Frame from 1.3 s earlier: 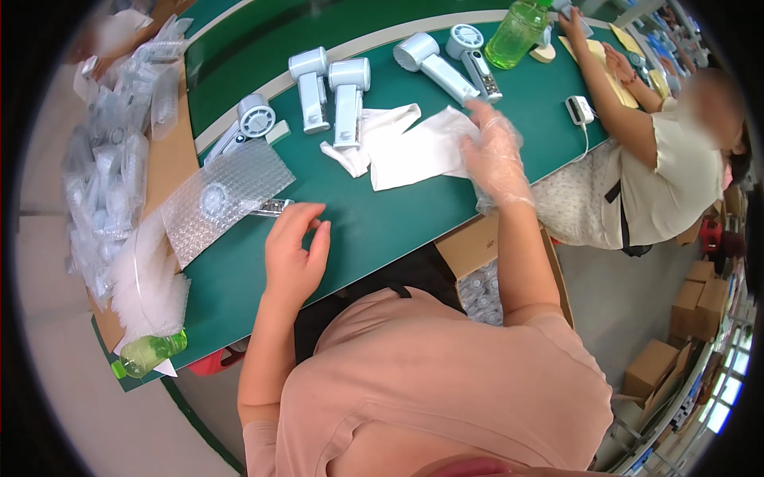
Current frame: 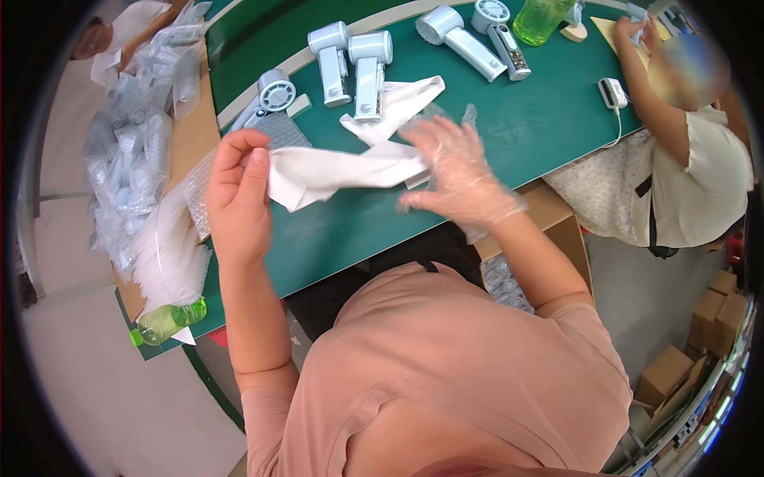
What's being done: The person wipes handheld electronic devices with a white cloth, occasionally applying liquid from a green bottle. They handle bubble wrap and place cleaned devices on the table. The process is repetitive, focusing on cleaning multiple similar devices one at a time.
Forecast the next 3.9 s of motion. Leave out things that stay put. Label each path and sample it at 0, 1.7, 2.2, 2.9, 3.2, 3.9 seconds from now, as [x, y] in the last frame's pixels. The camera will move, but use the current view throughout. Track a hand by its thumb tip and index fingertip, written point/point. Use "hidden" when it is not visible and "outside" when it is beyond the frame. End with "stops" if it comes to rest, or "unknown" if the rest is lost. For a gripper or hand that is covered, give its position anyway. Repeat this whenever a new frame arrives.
white cloth: [396, 105] [417, 70] [339, 146] [392, 218] [396, 236] [421, 183]
white cloth: [340, 171] [419, 186] [419, 186] [419, 186] [419, 186] [453, 130]
left hand: [257, 154]/[263, 142] [410, 116]/[365, 62] [327, 110]/[327, 107] [339, 229]/[334, 222] [339, 258]/[337, 235] [397, 173]/[384, 163]
right hand: [428, 165]/[424, 146] [465, 31]/[451, 28] [387, 150]/[394, 92] [436, 156]/[422, 160] [462, 201]/[452, 197] [463, 189]/[467, 169]

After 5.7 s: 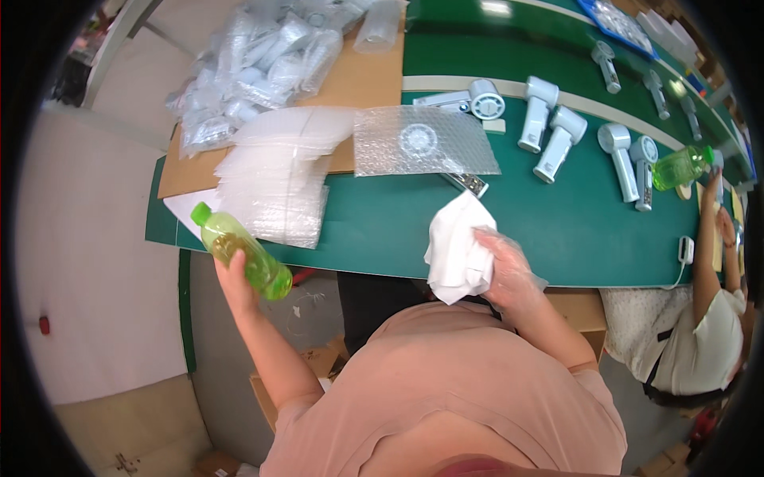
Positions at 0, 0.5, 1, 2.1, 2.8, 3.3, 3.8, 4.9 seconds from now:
white cloth: [460, 247] [442, 241] [445, 243] [502, 223] [536, 225] [534, 221] [510, 192] [490, 232]
green plastic bottle: [242, 252] [377, 256] [385, 257] [226, 228] stops
light blue handheld fan: [443, 162] [443, 162] [443, 162] [443, 162] [443, 162] [437, 168] [488, 238] [489, 183]
bubble wrap bag: [421, 141] [421, 141] [421, 141] [421, 141] [307, 85] [291, 118] stops
left hand: [243, 250]/[230, 233] [378, 277]/[372, 246] [384, 277]/[379, 247] [236, 234]/[212, 238] [279, 102]/[255, 100] [478, 209]/[455, 177] [476, 268]/[475, 221] [475, 202]/[469, 186]
right hand: [478, 235]/[461, 224] [450, 232]/[437, 225] [456, 236]/[444, 228] [534, 216]/[514, 204] [568, 224]/[548, 208] [568, 218]/[545, 200] [508, 233]/[508, 199] [502, 199]/[476, 192]

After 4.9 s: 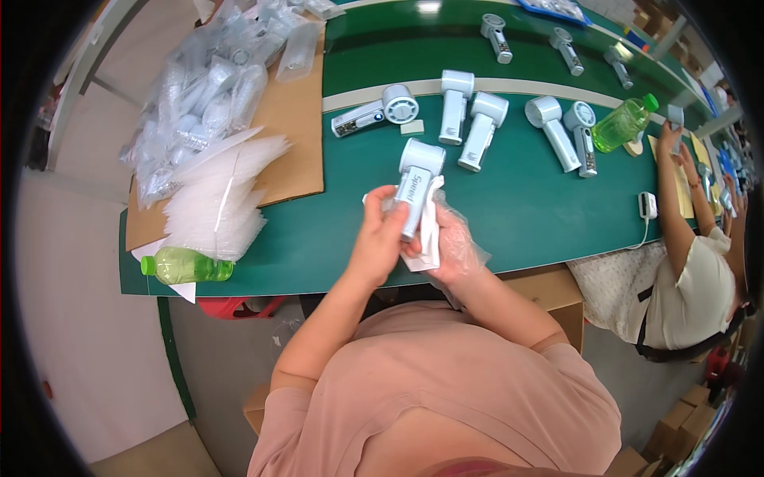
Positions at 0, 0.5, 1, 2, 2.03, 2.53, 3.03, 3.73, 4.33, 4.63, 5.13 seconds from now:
white cloth: [427, 233] [455, 203] [456, 231] [493, 233] [494, 235] [500, 238] [496, 238] [455, 249] [427, 253] [422, 251] [431, 250]
light blue handheld fan: [415, 185] [447, 178] [463, 172] [507, 172] [507, 171] [507, 173] [486, 181] [406, 231] [390, 227] [379, 221] [386, 212]
bubble wrap bag: [224, 155] [224, 155] [230, 160] [373, 201] [373, 202] [372, 246] [365, 198] [338, 184] [334, 155] [323, 162] [325, 110]
left hand: [404, 207]/[399, 192] [425, 241]/[410, 223] [250, 133]/[243, 123] [414, 245]/[405, 243] [412, 243]/[404, 241] [305, 185]/[313, 175] [415, 219]/[405, 217] [369, 206]/[371, 211] [368, 204]/[374, 197] [354, 221]/[355, 217] [359, 196]/[358, 179]
right hand: [434, 198]/[406, 196] [460, 177]/[433, 169] [438, 227]/[440, 203] [490, 225]/[479, 201] [492, 227]/[480, 203] [495, 227]/[480, 205] [489, 233]/[472, 215] [433, 242]/[433, 243] [408, 241]/[412, 256] [405, 235]/[406, 251] [426, 221]/[398, 237]

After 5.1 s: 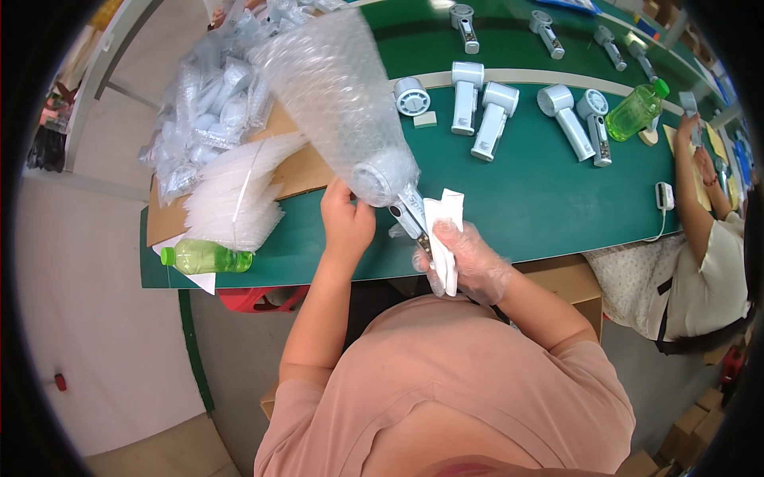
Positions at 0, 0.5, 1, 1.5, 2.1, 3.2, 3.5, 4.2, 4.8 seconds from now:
white cloth: [444, 238] [447, 239] [462, 239] [541, 137] [556, 122] [558, 195] [576, 203] [572, 240] [500, 211]
light blue handheld fan: [402, 203] [418, 204] [422, 206] [338, 94] [280, 98] stops
light blue handheld fan: [464, 27] [464, 27] [464, 27] [464, 27] [455, 25] [434, 81] [504, 120] [593, 209] [520, 165]
bubble wrap bag: [340, 105] [393, 166] [438, 205] [334, 92] [283, 95] stops
left hand: [373, 187]/[372, 170] [409, 201]/[403, 194] [402, 181]/[406, 190] [291, 66]/[292, 63] [453, 61]/[450, 49] [422, 67]/[419, 66] [455, 143]/[452, 118] [517, 236]/[517, 196] [488, 243]/[489, 249]
right hand: [438, 208]/[412, 225] [435, 215]/[428, 229] [459, 231]/[458, 216] [561, 111]/[525, 79] [592, 109]/[556, 80] [595, 178]/[560, 145] [604, 193]/[582, 157] [594, 183]/[568, 161] [503, 191]/[491, 176]

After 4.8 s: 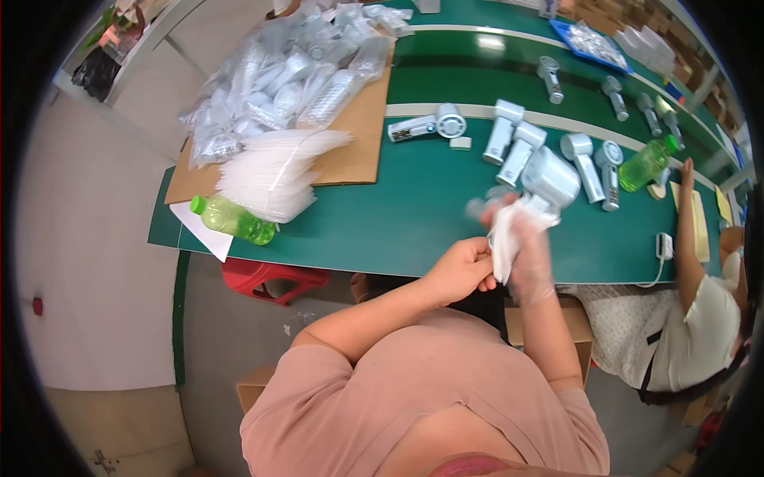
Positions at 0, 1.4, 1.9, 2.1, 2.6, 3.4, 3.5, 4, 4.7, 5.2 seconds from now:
white cloth: [513, 233] [521, 270] [494, 276] [483, 267] [478, 266] [480, 257] [479, 257] [500, 252] [558, 225] [572, 235]
light blue handheld fan: [537, 197] [530, 224] [462, 232] [451, 227] [445, 223] [467, 200] [466, 204] [470, 253] [388, 40] [403, 19]
bubble wrap bag: [292, 145] [419, 183] [403, 183] [399, 180] [415, 163] [453, 159] [454, 179] [435, 201] [385, 38] [403, 19]
left hand: [497, 261]/[497, 268] [403, 202]/[406, 193] [431, 213]/[432, 216] [422, 204]/[422, 208] [425, 201]/[428, 197] [458, 225]/[459, 218] [458, 220]/[452, 218] [479, 219]/[486, 217] [352, 23]/[357, 20] [424, 72]/[420, 61]
right hand: [519, 214]/[510, 201] [507, 264]/[519, 241] [483, 257]/[482, 251] [465, 246]/[465, 247] [463, 230]/[461, 246] [497, 228]/[471, 234] [490, 225]/[477, 228] [490, 234]/[491, 223] [576, 189]/[552, 182] [604, 214]/[575, 199]

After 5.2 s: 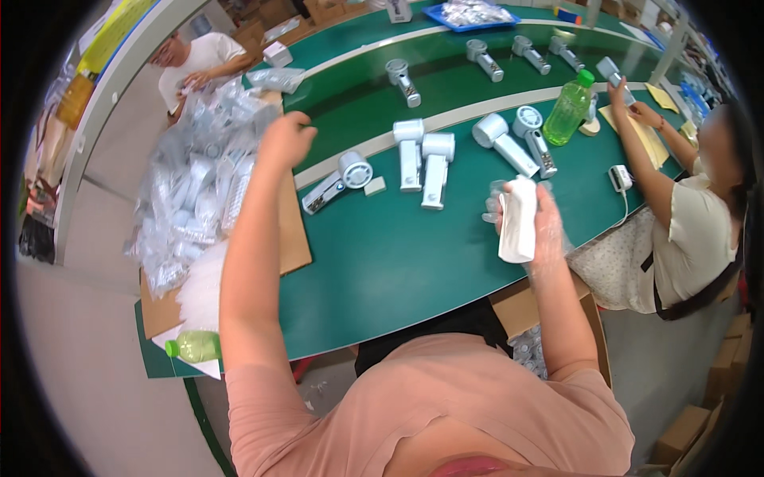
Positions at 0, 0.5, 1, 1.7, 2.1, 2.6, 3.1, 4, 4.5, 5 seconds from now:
white cloth: [518, 219] [494, 218] [504, 221] [489, 222] [449, 224] [411, 265] [400, 281] [408, 273] [416, 272] [501, 275]
light blue handheld fan: [402, 81] [384, 82] [391, 73] [463, 248] [429, 216] [386, 226] [358, 255] [371, 241] [386, 239] [481, 234]
bubble wrap bag: hidden hidden hidden hidden [232, 254] [232, 254] [232, 254] [232, 254] [240, 250] [365, 229]
left hand: [311, 130]/[304, 120] [407, 109]/[396, 93] [378, 87]/[374, 84] [415, 276]/[410, 258] [420, 271]/[407, 256] [208, 355]/[199, 366] [211, 346]/[189, 350] [222, 344]/[201, 342] [260, 248]/[254, 247] [393, 285]/[384, 279]
right hand: [541, 183]/[505, 185] [526, 201]/[489, 189] [527, 196]/[499, 185] [489, 196]/[462, 192] [446, 219]/[427, 207] [399, 276]/[392, 258] [385, 275]/[384, 283] [397, 264]/[388, 271] [403, 262]/[390, 267] [496, 268]/[480, 260]

